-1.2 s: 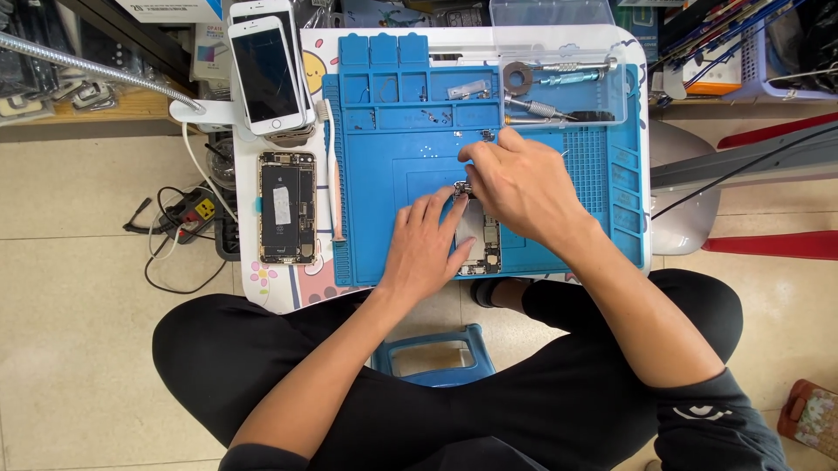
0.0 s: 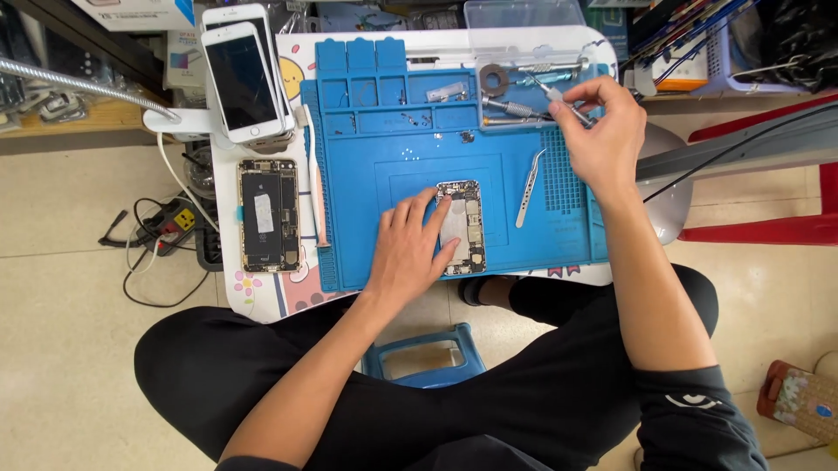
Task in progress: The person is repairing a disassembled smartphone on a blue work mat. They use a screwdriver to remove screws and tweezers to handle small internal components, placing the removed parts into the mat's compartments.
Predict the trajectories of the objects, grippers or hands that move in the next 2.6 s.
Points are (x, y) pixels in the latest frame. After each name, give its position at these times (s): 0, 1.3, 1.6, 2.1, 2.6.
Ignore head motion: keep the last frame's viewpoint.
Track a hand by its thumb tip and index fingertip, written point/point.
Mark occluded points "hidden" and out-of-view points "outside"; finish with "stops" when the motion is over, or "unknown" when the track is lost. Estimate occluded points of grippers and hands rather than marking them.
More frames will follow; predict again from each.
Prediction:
left hand: (459, 237)/(447, 198) (710, 424)/(677, 329) (746, 422)/(711, 323) (701, 359)/(699, 325) (679, 327)/(678, 320)
right hand: (556, 102)/(567, 103) (763, 156)/(740, 149) (779, 163)/(765, 154) (820, 172)/(799, 164) (800, 167)/(771, 161)

